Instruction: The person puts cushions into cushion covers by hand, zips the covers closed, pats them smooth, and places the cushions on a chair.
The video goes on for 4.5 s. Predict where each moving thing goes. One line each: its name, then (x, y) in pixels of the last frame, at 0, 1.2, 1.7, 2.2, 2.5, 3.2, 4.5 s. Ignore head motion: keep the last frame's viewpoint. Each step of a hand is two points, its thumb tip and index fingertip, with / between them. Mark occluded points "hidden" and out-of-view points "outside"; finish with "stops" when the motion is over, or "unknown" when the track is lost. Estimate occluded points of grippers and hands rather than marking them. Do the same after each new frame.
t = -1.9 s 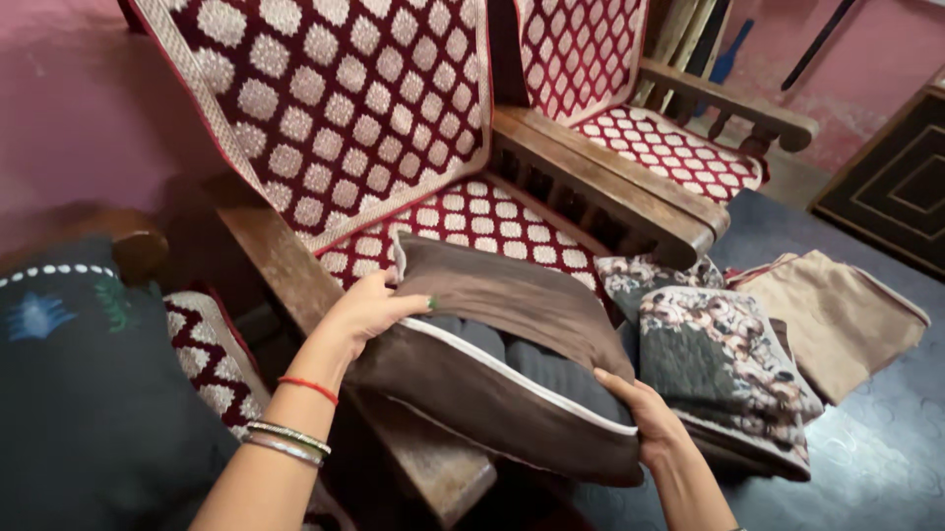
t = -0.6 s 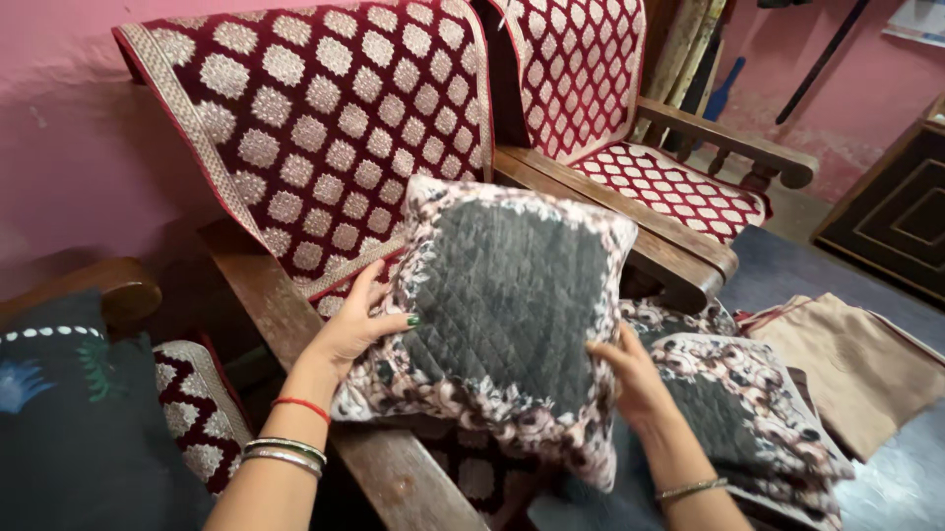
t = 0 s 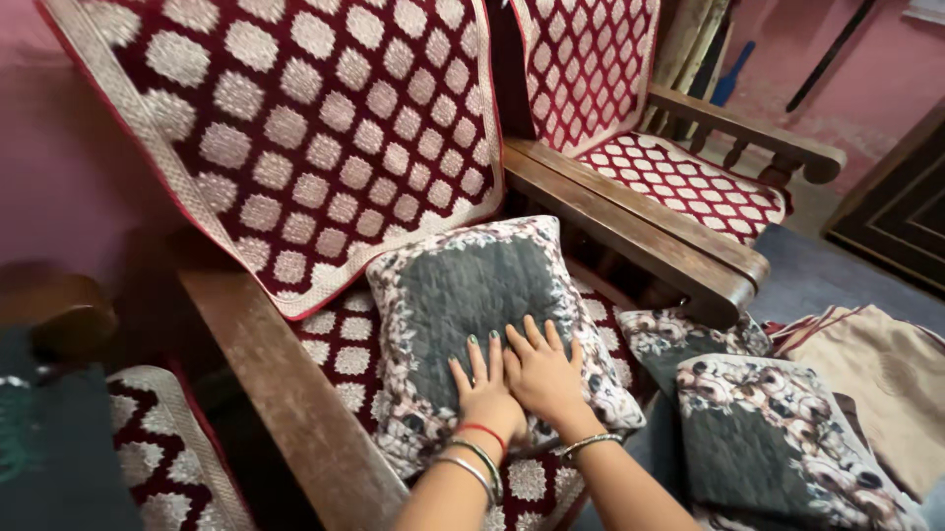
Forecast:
grey floral cushion cover with brown zippered back: (775, 442) (775, 442) (775, 442) (770, 434) (764, 431) (690, 439) (533, 398)
left hand: (529, 400)/(509, 331) (493, 335)/(478, 296) (543, 440)/(503, 375) (738, 506)/(688, 423) (768, 475)/(695, 418) (602, 444)/(601, 433) (475, 340)/(411, 339)
right hand: (508, 355)/(512, 326) (533, 349)/(562, 327) (561, 468)/(574, 461) (846, 509)/(889, 488) (849, 495)/(852, 474) (773, 500)/(825, 483) (605, 503)/(583, 504)

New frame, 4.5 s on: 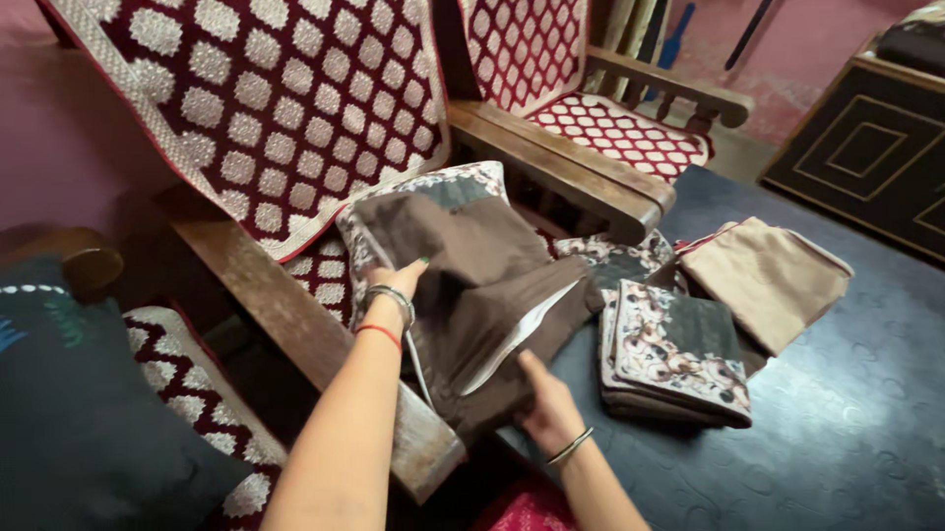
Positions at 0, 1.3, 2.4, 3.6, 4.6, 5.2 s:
grey floral cushion cover with brown zippered back: (472, 302) (485, 242) (474, 275) stops
left hand: (423, 260)/(371, 265) (355, 165)/(348, 150) (421, 346)/(395, 256) (17, 420)/outside outside outside
right hand: (521, 360)/(508, 365) (587, 260)/(583, 245) (570, 334)/(572, 330) (26, 342)/(105, 240) outside outside

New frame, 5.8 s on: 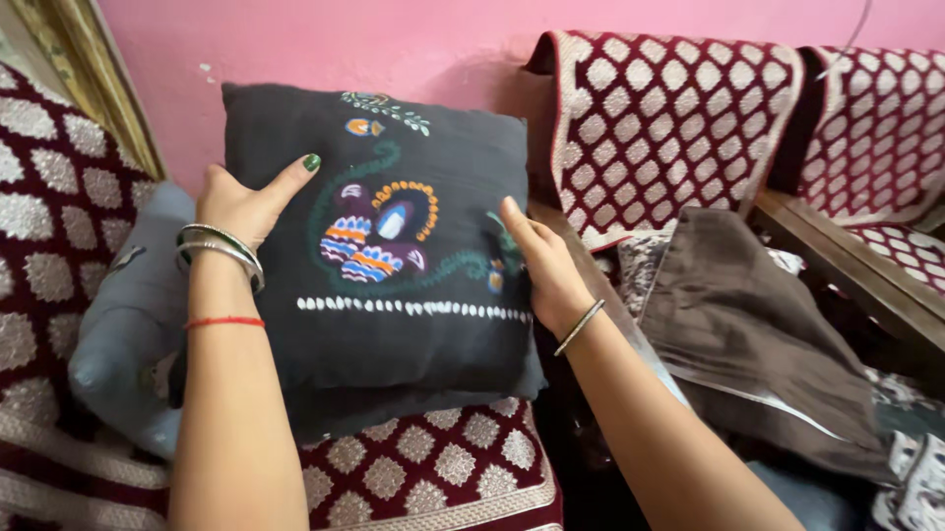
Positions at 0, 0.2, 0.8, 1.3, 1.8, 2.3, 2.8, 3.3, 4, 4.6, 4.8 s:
black cushion with painted peacock: (384, 251) (479, 241) (844, 449) (891, 527) (893, 530) outside outside (864, 526) outside outside (868, 530)
left hand: (313, 164)/(234, 177) (424, 173)/(307, 139) (798, 374)/(668, 300) (851, 498)/(745, 407) (886, 481)/(839, 426) (932, 488)/outside outside/(875, 463) (809, 475)/(824, 467) (884, 501)/(853, 446) (854, 471)/(858, 458) (782, 357)/(781, 369)
right hand: (508, 204)/(493, 222) (611, 198)/(580, 219) outside (911, 510)/outside (911, 504)/(910, 482) (940, 473)/(914, 478) (860, 477)/(897, 478) (837, 480)/(867, 494) (869, 452)/(891, 496) (877, 490)/(898, 501) (870, 500)/(890, 495)

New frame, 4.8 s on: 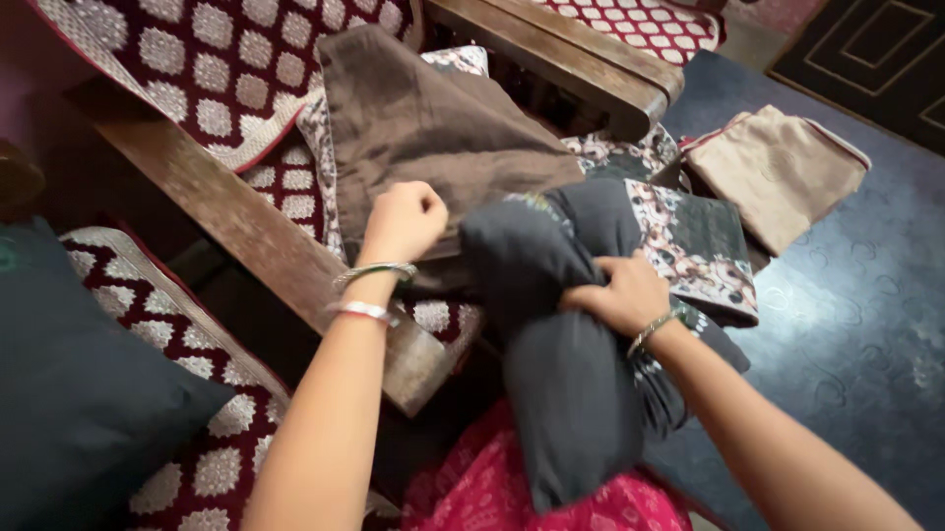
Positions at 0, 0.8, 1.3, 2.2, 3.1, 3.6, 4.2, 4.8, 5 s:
grey floral cushion cover with brown zippered back: (428, 140) (438, 132) (423, 120) (463, 120) (486, 135) (520, 173) (440, 172) (444, 187) (457, 179)
black cushion with painted peacock: (576, 324) (566, 317) (564, 318) (577, 305) (581, 309) (579, 326) (574, 330) (619, 330) (635, 332)
left hand: (449, 201)/(456, 213) (467, 195)/(470, 190) (505, 105)/(501, 103) (426, 195)/(416, 179) (492, 204)/(481, 209) (518, 276)/(504, 268) (537, 166)/(538, 151) (650, 239)/(641, 242) (632, 238)/(623, 234)
right hand: (565, 305)/(582, 282) (560, 342)/(564, 288) (565, 356)/(563, 292) (556, 300)/(589, 262) (556, 272)/(586, 256) (575, 257)/(589, 246) (495, 269)/(531, 255) (499, 284)/(520, 258) (528, 268)/(552, 252)

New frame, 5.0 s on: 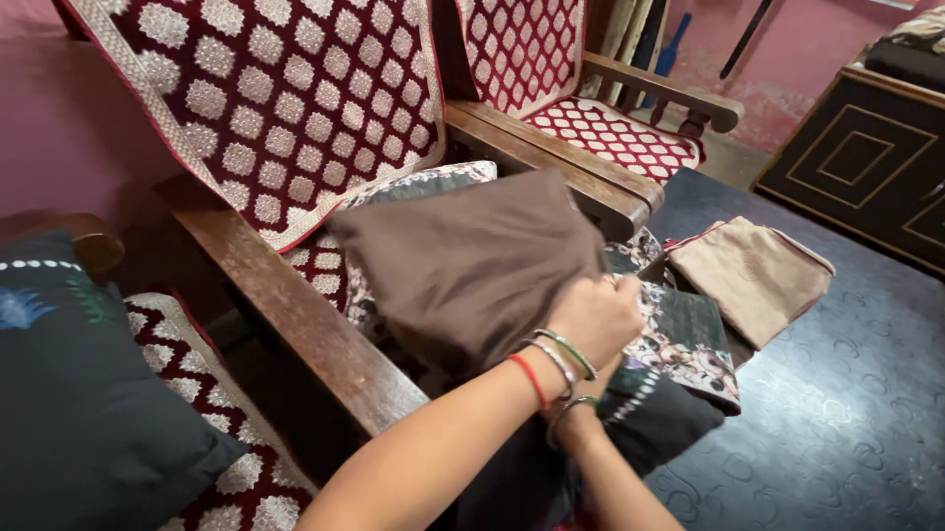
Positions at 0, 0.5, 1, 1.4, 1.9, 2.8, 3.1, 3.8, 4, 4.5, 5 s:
grey floral cushion cover with brown zippered back: (472, 265) (561, 244) (518, 237) (463, 260) (463, 263) (536, 249) (558, 239) (552, 245) (553, 243) stops
black cushion with painted peacock: (628, 406) (557, 411) (583, 411) (600, 404) (601, 406) (569, 415) (559, 398) (539, 363) (541, 363) (566, 353) (561, 327)
left hand: (620, 319)/(613, 315) (482, 325)/(488, 313) (564, 332)/(558, 275) (605, 284)/(604, 284) (615, 275)/(612, 261) (511, 302)/(448, 263) (498, 316)/(485, 315) (506, 387)/(488, 303) (496, 372)/(479, 302) (503, 354)/(471, 282) (498, 342)/(424, 334)
right hand: (531, 342)/(552, 329) (570, 339)/(610, 347) (554, 334)/(574, 337) (482, 365)/(500, 355) (481, 364)/(501, 352) (550, 332)/(584, 335) (587, 314)/(614, 318) (539, 324)/(586, 324) (562, 357)/(587, 322) (605, 379)/(674, 363) (643, 350)/(679, 340)

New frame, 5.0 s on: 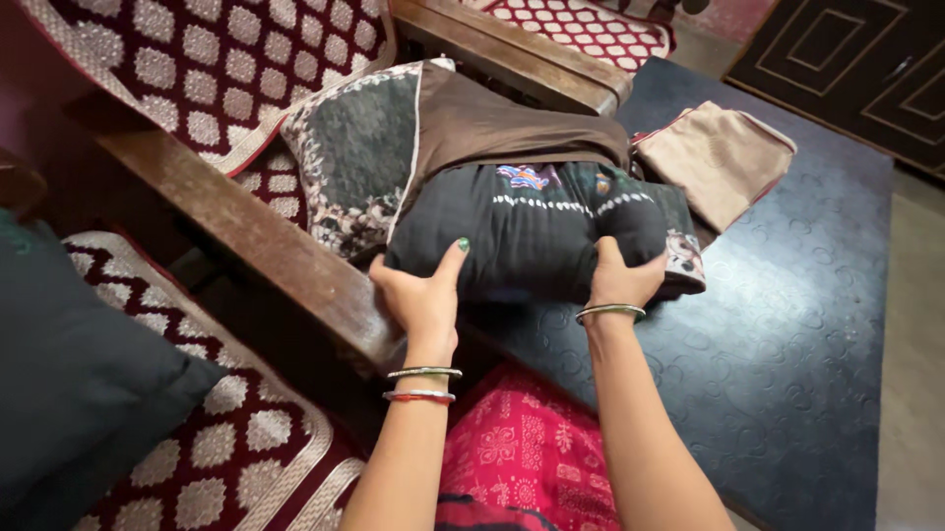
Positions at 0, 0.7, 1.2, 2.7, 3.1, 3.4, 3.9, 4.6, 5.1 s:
grey floral cushion cover with brown zippered back: (509, 133) (506, 105) (513, 115) (523, 113) (490, 107) (550, 88) (490, 148) (488, 180) (524, 168)
black cushion with painted peacock: (524, 229) (526, 163) (537, 177) (507, 188) (562, 214) (549, 192) (544, 140) (537, 141) (532, 189)
left hand: (461, 247)/(387, 249) (487, 180)/(454, 178) (476, 193)/(452, 162) (478, 96)/(482, 86) (597, 146)/(591, 149) (566, 140)/(568, 131) (537, 252)/(532, 207) (568, 299)/(544, 266) (549, 268)/(546, 258)
right hand: (605, 244)/(640, 231) (480, 275)/(513, 179) (528, 207)/(561, 189) (473, 265)/(483, 233) (469, 255)/(475, 224) (488, 202)/(508, 179) (564, 129)/(579, 136) (548, 146)/(569, 151) (568, 206)/(612, 173)

